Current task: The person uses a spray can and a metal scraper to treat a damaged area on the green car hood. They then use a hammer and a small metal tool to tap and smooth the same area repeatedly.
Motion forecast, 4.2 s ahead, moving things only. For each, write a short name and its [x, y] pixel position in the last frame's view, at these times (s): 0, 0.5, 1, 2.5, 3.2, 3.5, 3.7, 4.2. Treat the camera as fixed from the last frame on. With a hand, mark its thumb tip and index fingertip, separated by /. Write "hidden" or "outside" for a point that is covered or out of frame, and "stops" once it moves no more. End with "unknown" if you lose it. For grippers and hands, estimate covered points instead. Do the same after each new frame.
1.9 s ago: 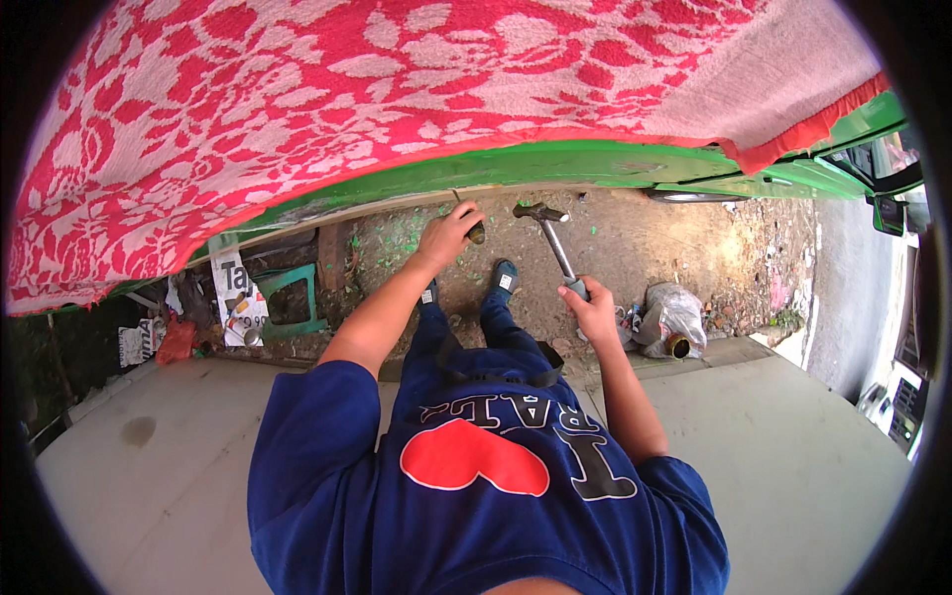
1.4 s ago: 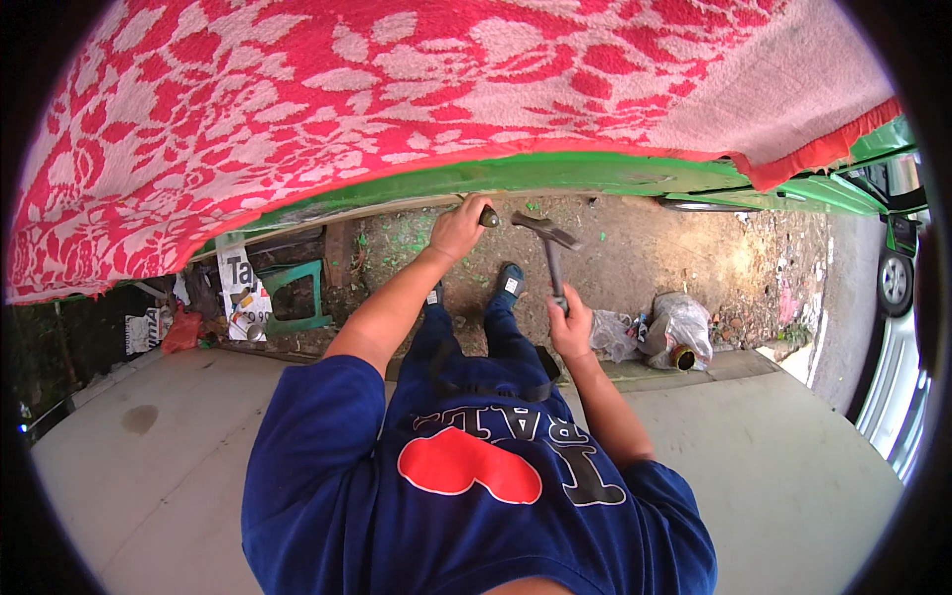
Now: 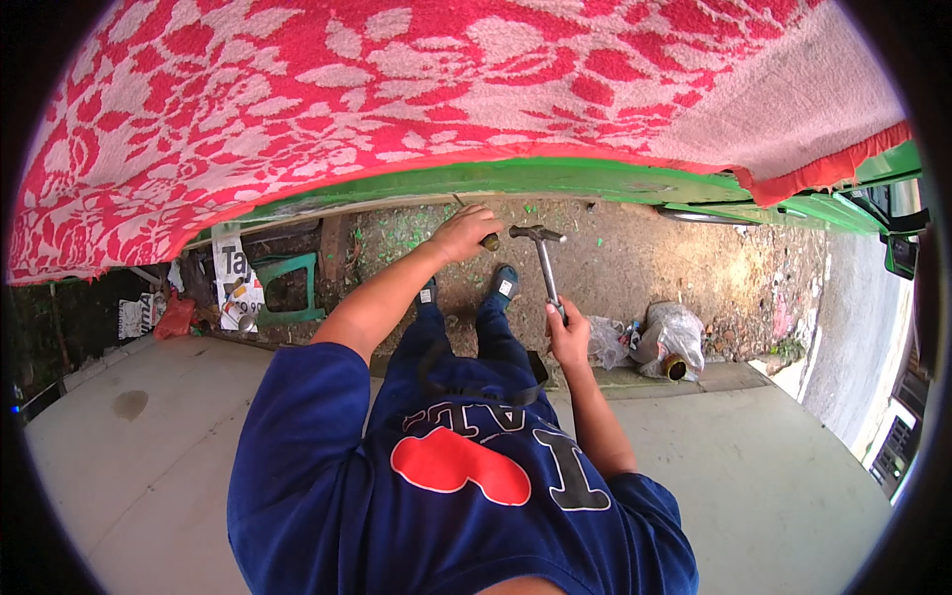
hammer with metal shaft: [546, 269] [523, 269] [541, 270] [486, 259] [451, 258] [475, 256] [476, 261] [459, 256]
metal scraper with dark handle: [482, 231] [480, 228] [464, 238] [434, 229] [447, 216] [434, 229] [431, 231] [440, 224]
left hand: [485, 243]/[493, 233] [489, 238]/[494, 228] [466, 246]/[480, 233] [441, 236]/[442, 222] [454, 226]/[452, 213] [444, 234]/[442, 220] [443, 232]/[440, 220] [449, 230]/[447, 217]
right hand: [547, 308]/[549, 301] [530, 305]/[536, 297] [544, 306]/[548, 299] [508, 294]/[518, 279] [480, 285]/[486, 267] [504, 290]/[511, 271] [503, 292]/[511, 275] [491, 283]/[498, 267]

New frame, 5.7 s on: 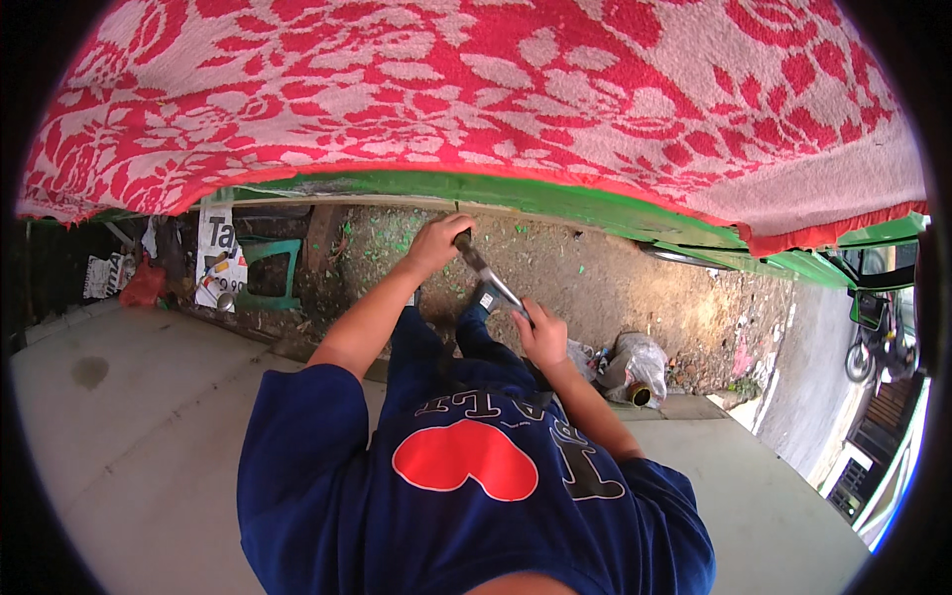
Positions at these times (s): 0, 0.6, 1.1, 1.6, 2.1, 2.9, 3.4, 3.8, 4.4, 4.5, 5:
hammer with metal shaft: [495, 280] [522, 283] [507, 272] [539, 285] [588, 271] [597, 221] [594, 223] [569, 217] [524, 214] [527, 215] [507, 215]
metal scraper with dark handle: [461, 231] [470, 239] [472, 234] [458, 237] [469, 238] [491, 240] [487, 259] [458, 254] [418, 239] [412, 232] [399, 227]
left hand: [465, 238]/[471, 227] [466, 245]/[479, 234] [474, 241]/[481, 231] [459, 241]/[467, 228] [473, 246]/[480, 229] [498, 253]/[500, 233] [499, 263]/[493, 246] [470, 258]/[463, 240] [430, 239]/[419, 224] [425, 237]/[414, 222] [412, 233]/[407, 218]
right hand: [513, 315]/[522, 303] [532, 318]/[540, 308] [520, 308]/[527, 299] [539, 321]/[545, 313] [580, 310]/[588, 302] [618, 257]/[621, 245] [620, 255]/[619, 244] [597, 248]/[597, 233] [554, 251]/[562, 237] [553, 251]/[561, 237] [540, 246]/[547, 232]

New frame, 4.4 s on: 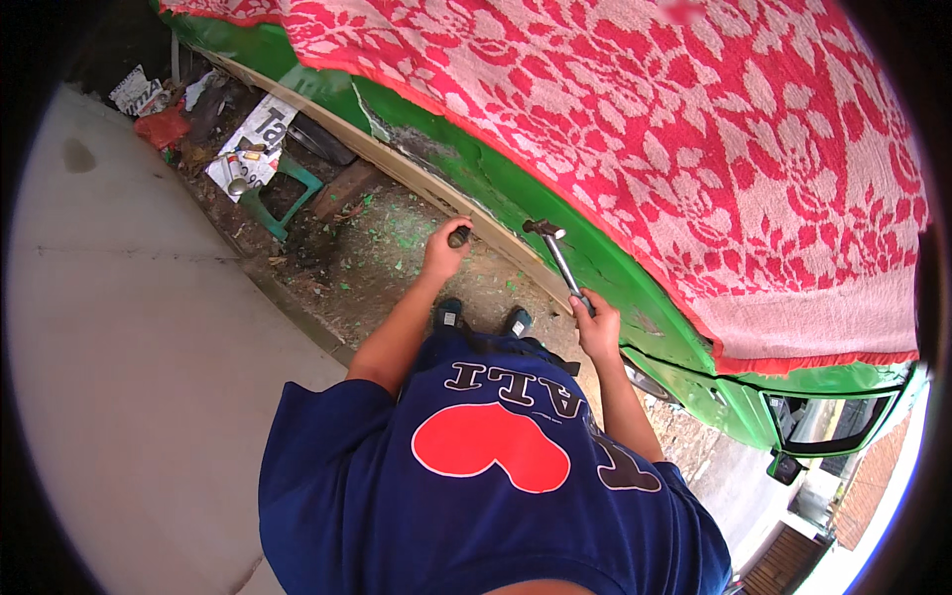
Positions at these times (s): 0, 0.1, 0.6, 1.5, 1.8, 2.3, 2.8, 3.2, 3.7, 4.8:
hammer with metal shaft: [561, 262] [563, 263] [549, 255] [499, 241] [519, 249] [515, 235] [524, 234] [542, 221] [525, 235] [465, 165]
metal scraper with dark handle: [460, 235] [458, 227] [451, 216] [458, 213] [456, 215] [459, 215] [457, 220] [450, 222] [440, 253] [379, 185]
left hand: [468, 241]/[469, 224] [465, 237]/[465, 220] [457, 227]/[463, 213] [463, 231]/[471, 212] [461, 228]/[464, 211] [466, 225]/[468, 209] [464, 230]/[465, 214] [459, 231]/[456, 214] [452, 260]/[444, 237] [393, 187]/[383, 171]
right hand: [570, 301]/[578, 294] [570, 300]/[577, 294] [563, 291]/[570, 284] [524, 275]/[533, 263] [535, 283]/[544, 274] [534, 270]/[544, 260] [535, 265]/[542, 257] [552, 260]/[556, 254] [546, 271]/[545, 261] [479, 206]/[484, 192]

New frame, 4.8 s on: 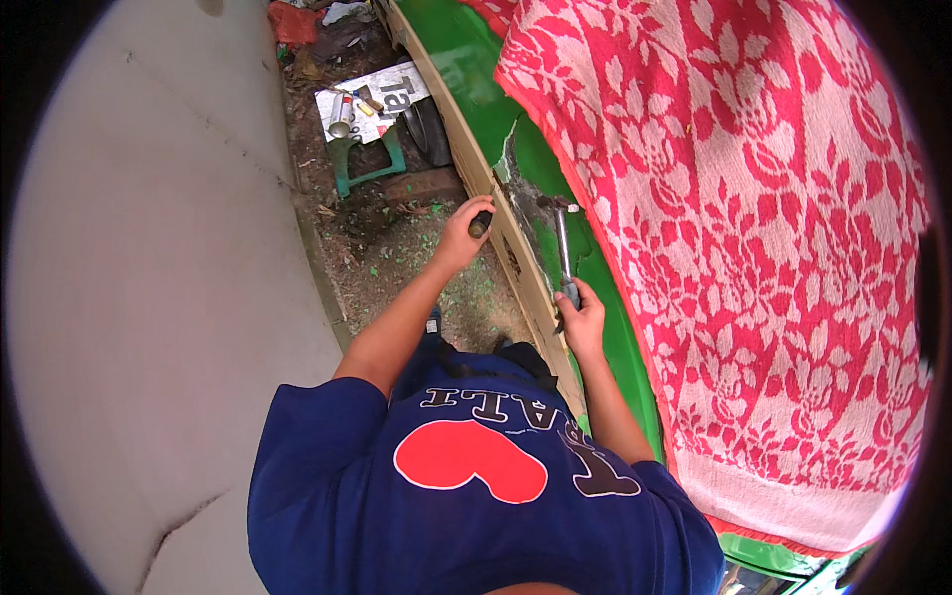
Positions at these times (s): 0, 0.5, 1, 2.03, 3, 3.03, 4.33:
hammer with metal shaft: [564, 248] [553, 216] [542, 230] [545, 232] [542, 233] [542, 233] [533, 217]
metal scraper with dark handle: [482, 220] [492, 185] [493, 201] [495, 195] [494, 193] [493, 193] [502, 169]
left hand: [491, 229]/[492, 211] [498, 193]/[503, 175] [501, 208]/[505, 190] [498, 205]/[505, 187] [502, 202]/[504, 185] [502, 203]/[504, 186] [506, 185]/[514, 167]
right hand: [558, 290]/[565, 279] [553, 262]/[559, 252] [546, 273]/[552, 265] [552, 271]/[555, 263] [550, 273]/[555, 264] [550, 274]/[555, 264] [542, 257]/[546, 245]

